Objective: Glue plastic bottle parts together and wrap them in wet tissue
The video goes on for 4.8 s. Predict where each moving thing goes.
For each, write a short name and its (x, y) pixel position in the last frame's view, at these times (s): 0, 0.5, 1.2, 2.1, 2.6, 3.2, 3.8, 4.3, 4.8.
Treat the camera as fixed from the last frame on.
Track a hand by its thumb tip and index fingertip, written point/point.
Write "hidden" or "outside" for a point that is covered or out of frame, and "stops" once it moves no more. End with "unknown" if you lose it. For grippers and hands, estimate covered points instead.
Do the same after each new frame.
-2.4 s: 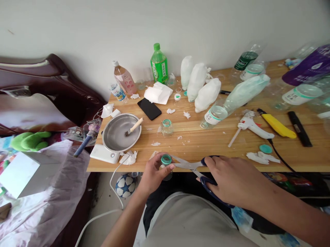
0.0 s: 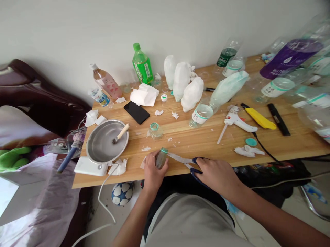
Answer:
blue-handled scissors: (188, 163) (189, 161) (193, 160) (193, 165) (192, 173) (182, 185) (179, 182) (181, 182) (186, 183)
right hand: (196, 167)/(200, 165) (198, 167)/(202, 165) (200, 162)/(205, 164) (199, 172)/(206, 172) (192, 179)/(199, 179) (177, 196)/(184, 193) (174, 193)/(184, 189) (177, 193)/(189, 191) (181, 194)/(195, 194)

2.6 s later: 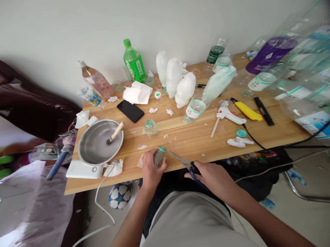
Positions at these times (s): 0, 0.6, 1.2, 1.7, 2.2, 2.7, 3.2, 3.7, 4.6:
blue-handled scissors: (189, 167) (180, 179) (177, 177) (179, 177) (184, 177) (184, 175) (183, 173) (189, 175) (195, 176)
clear cut bottle top with teal ring: (159, 156) (156, 156) (157, 156) (158, 156) (159, 157) (162, 155) (161, 154) (163, 157) (165, 161)
right hand: (189, 173)/(196, 172) (176, 190)/(183, 187) (173, 187)/(183, 183) (175, 188)/(187, 184) (179, 188)/(193, 187) (179, 184)/(191, 187) (182, 175)/(187, 187) (186, 177)/(194, 193) (193, 178)/(206, 193)

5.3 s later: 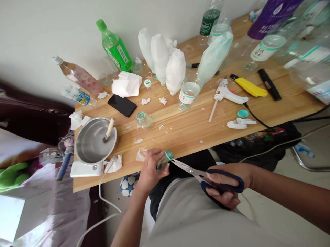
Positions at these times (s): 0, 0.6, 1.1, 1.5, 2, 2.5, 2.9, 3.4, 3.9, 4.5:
blue-handled scissors: (200, 176) (197, 180) (193, 185) (210, 175) (198, 183) (198, 181) (197, 179) (197, 172) (190, 187) (189, 184)
clear cut bottle top with teal ring: (164, 161) (160, 168) (156, 169) (153, 171) (151, 179) (149, 179) (150, 178) (148, 170) (153, 173) (152, 179)
left hand: (166, 163)/(163, 154) (163, 169)/(160, 160) (159, 169)/(156, 159) (154, 174)/(154, 163) (156, 184)/(156, 171) (153, 182)/(152, 170) (154, 181)/(152, 169) (139, 167)/(148, 162) (148, 178)/(156, 162) (141, 189)/(158, 171)
right hand: (205, 173)/(217, 196) (204, 178)/(220, 201) (199, 189)/(220, 210) (214, 191)/(213, 182) (213, 186)/(212, 177) (209, 187)/(215, 179) (210, 182)/(213, 175) (205, 179)/(212, 168) (193, 209)/(203, 200) (191, 204)/(202, 194)

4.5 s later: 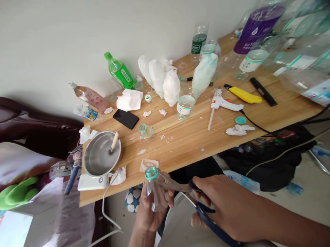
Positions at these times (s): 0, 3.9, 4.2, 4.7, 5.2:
blue-handled scissors: (192, 193) hidden hidden outside outside
clear cut bottle top with teal ring: (155, 188) outside outside outside outside
left hand: (144, 197)/(160, 180) outside/(181, 234) outside/(183, 235) outside/(182, 238) outside

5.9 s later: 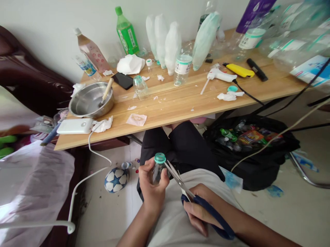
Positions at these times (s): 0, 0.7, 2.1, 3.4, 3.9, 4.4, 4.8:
blue-handled scissors: (188, 193) (192, 194) (207, 170) (183, 156) (202, 130) (185, 97) (189, 94)
clear cut bottle top with teal ring: (158, 168) (159, 165) (155, 162) (176, 181) (160, 166) (153, 146) (164, 144)
left hand: (164, 168)/(155, 166) (163, 171)/(158, 162) (151, 160)/(150, 151) (169, 172)/(172, 152) (156, 154)/(162, 154) (144, 137)/(153, 136) (153, 123)/(159, 127)
right hand: (181, 205)/(201, 228) (190, 213)/(209, 230) (197, 171)/(210, 183) (171, 162)/(176, 164) (208, 135)/(209, 130) (191, 99)/(190, 101) (163, 145)/(159, 134)

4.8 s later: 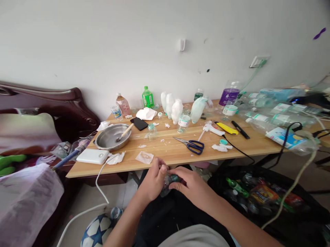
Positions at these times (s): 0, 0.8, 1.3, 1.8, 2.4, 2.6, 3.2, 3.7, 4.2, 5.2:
clear cut bottle top with teal ring: (170, 183) (199, 173) (190, 181) (183, 184) (182, 185) (182, 185) (182, 186) (183, 192) (184, 196) (199, 246)
clear cut bottle top with teal ring: (152, 132) (161, 151) (166, 168) (158, 173) (156, 177) (156, 178) (155, 179) (157, 186) (158, 190) (179, 244)
left hand: (163, 163)/(166, 166) (153, 140)/(162, 143) (164, 165)/(170, 160) (166, 173)/(167, 163) (167, 182)/(166, 170) (168, 181)/(165, 172) (168, 179)/(165, 170) (172, 195)/(160, 173) (172, 197)/(164, 176) outside/(188, 233)
right hand: (169, 183)/(166, 173) (200, 179)/(197, 164) (190, 188)/(187, 169) (180, 191)/(180, 169) (177, 195)/(182, 169) (176, 195)/(183, 170) (179, 197)/(184, 171) (178, 202)/(175, 177) (178, 209)/(176, 181) outside/(188, 232)

